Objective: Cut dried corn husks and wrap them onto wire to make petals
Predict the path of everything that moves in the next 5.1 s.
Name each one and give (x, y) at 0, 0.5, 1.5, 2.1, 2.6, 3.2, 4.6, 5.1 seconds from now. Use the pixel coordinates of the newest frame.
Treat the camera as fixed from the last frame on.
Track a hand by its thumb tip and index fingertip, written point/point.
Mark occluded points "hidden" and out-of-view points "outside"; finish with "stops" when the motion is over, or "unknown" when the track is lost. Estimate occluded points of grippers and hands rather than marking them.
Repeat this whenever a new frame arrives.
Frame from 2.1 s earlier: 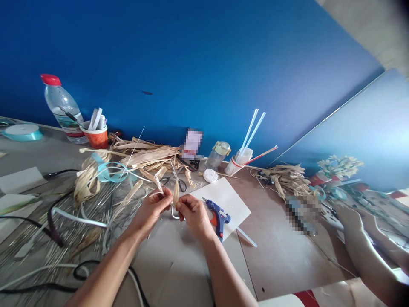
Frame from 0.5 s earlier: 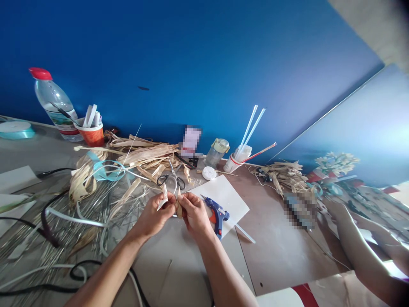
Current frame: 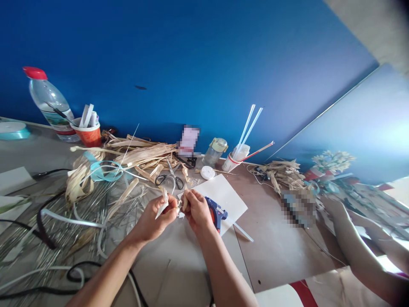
tan corn husk piece: (185, 202) (188, 199) (173, 208) (173, 207) (180, 207) (177, 209) stops
wire with pale husk petals: (165, 198) (163, 194) (159, 188) (160, 188) stops
right hand: (184, 190)/(185, 200) (191, 188)/(192, 196) (180, 203)/(181, 199) (179, 200)/(178, 200) (180, 194)/(181, 202) (177, 197)/(179, 205) (178, 195)/(179, 202) (175, 203)/(178, 205)

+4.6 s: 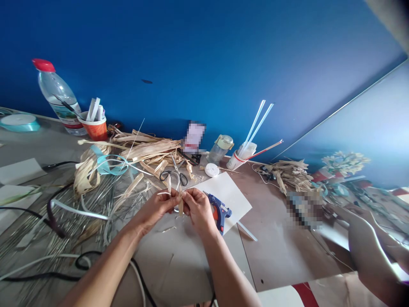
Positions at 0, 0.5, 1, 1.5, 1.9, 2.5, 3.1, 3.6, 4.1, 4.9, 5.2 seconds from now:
tan corn husk piece: (181, 205) (179, 204) (180, 205) (178, 206) (175, 204) (155, 194) (173, 201) (194, 188) (195, 187) (189, 192) (190, 189)
wire with pale husk petals: (169, 186) (167, 185) (168, 186) (167, 185) (160, 182) (150, 178) (159, 181) (174, 180) (181, 183) (181, 196) (183, 189)
left hand: (182, 196)/(180, 201) (182, 197)/(178, 203) (181, 197)/(178, 202) (182, 197)/(178, 203) (177, 190)/(173, 199) (167, 183)/(158, 194) (175, 189)/(169, 197) (175, 190)/(181, 188) (181, 192)/(181, 198) (184, 199)/(182, 203) (184, 194)/(181, 199)
right hand: (183, 190)/(183, 198) (179, 198)/(182, 200) (181, 203)/(184, 204) (179, 204)/(181, 204) (181, 206)/(184, 208) (195, 208)/(198, 210) (178, 202)/(178, 193) (192, 190)/(194, 190) (193, 192)/(195, 193) (189, 196)/(190, 194) (198, 188)/(194, 187)

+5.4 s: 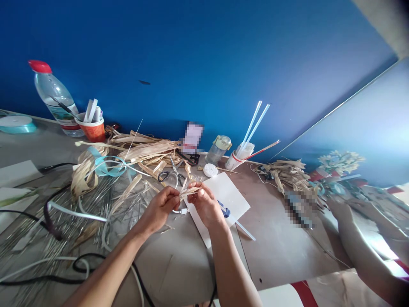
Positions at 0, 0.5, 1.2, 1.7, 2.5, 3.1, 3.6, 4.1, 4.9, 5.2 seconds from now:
tan corn husk piece: (189, 192) (189, 199) (188, 200) (188, 201) (183, 198) (175, 188) (180, 196) (180, 207) (169, 197) (173, 193)
wire with pale husk petals: (182, 188) (182, 202) (183, 205) (183, 205) (174, 204) (164, 196) (171, 199) (171, 202) (154, 198) (163, 192)
left hand: (182, 196)/(179, 200) (185, 204)/(183, 206) (186, 207)/(185, 210) (185, 206)/(182, 211) (174, 204)/(170, 209) (167, 194)/(163, 199) (172, 200)/(168, 204) (171, 207)/(166, 215) (162, 206)/(159, 209) (163, 201)/(160, 204)
right hand: (199, 189)/(191, 187) (192, 190)/(193, 196) (192, 193)/(195, 200) (191, 193)/(193, 200) (210, 180)/(213, 188) (194, 178)/(192, 186) (174, 189)/(176, 195) (176, 190)/(178, 199) (215, 177)/(223, 188) (206, 170)/(210, 181)

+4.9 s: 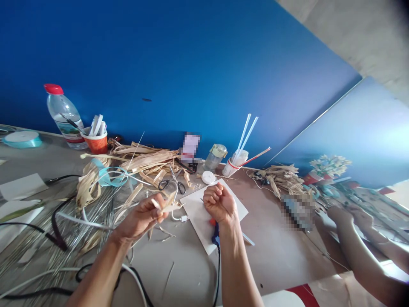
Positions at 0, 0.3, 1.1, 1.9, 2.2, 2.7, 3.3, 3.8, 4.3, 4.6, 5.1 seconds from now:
black-handled scissors: (173, 182) (173, 182) (175, 175) (175, 192) (180, 186) (190, 193) (200, 189) (191, 192) (173, 207) stops
tan corn husk piece: (170, 203) (174, 200) (161, 183) (171, 186) (178, 194) (178, 190) (181, 193) (177, 197) (168, 199) stops
wire with pale husk petals: (157, 204) (164, 199) (155, 181) (163, 186) (170, 191) (170, 188) (171, 190) (166, 189) (154, 184) (157, 186) (157, 186)
left hand: (164, 211)/(161, 215) (165, 207)/(161, 210) (159, 189)/(158, 194) (167, 197)/(165, 199) (172, 201)/(170, 205) (171, 196)/(169, 201) (176, 198)/(178, 200) (178, 199)/(174, 204) (169, 193)/(166, 198) (172, 196)/(168, 201) (172, 196)/(167, 202)
right hand: (213, 183)/(220, 193) (204, 177)/(207, 187) (178, 186)/(175, 182) (186, 195)/(183, 188) (180, 200)/(179, 190) (187, 202)/(187, 188) (188, 194)/(195, 187) (182, 200)/(187, 190) (171, 215)/(170, 207) (169, 215)/(167, 207) (166, 216)/(166, 210)

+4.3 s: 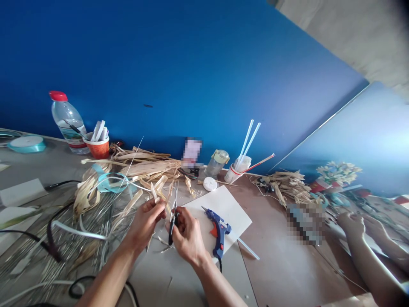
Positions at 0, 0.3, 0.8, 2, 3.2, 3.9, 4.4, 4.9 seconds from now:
black-handled scissors: (173, 217) (171, 218) (171, 219) (172, 220) (170, 221) (195, 202) (197, 201) (179, 217)
tan corn husk piece: (167, 209) (168, 211) (168, 210) (163, 207) (165, 210) (175, 216) (181, 214) hidden
wire with pale husk petals: (154, 193) (156, 195) (157, 196) (151, 193) (152, 194) (167, 212) (172, 205) hidden
left hand: (169, 202)/(166, 208) (172, 205)/(168, 211) (172, 206)/(167, 212) (165, 202)/(162, 208) (166, 203)/(164, 207) (175, 217)/(170, 223) (185, 215)/(180, 220) unknown
right hand: (171, 226)/(170, 217) (168, 227)/(167, 217) (165, 227)/(166, 220) (166, 226)/(168, 219) (167, 228)/(165, 223) (183, 213)/(189, 201) (183, 211)/(192, 201) (172, 222)/(174, 212)

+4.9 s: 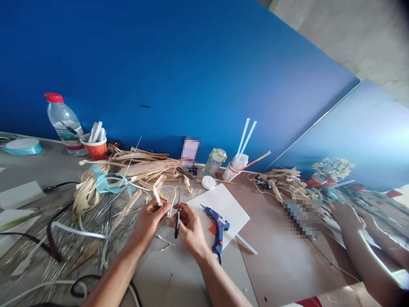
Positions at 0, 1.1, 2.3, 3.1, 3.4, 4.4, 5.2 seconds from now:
black-handled scissors: (178, 215) (171, 218) (170, 217) (172, 217) (172, 217) (187, 200) (182, 203)
wire with pale husk petals: hidden (158, 197) (158, 197) (160, 198) (159, 198) (158, 198) (170, 202)
right hand: (171, 220)/(173, 210) (164, 222)/(164, 213) (167, 223)/(163, 213) (164, 220)/(164, 216) (164, 220)/(164, 215) (185, 211)/(186, 199) (185, 207)/(183, 202)

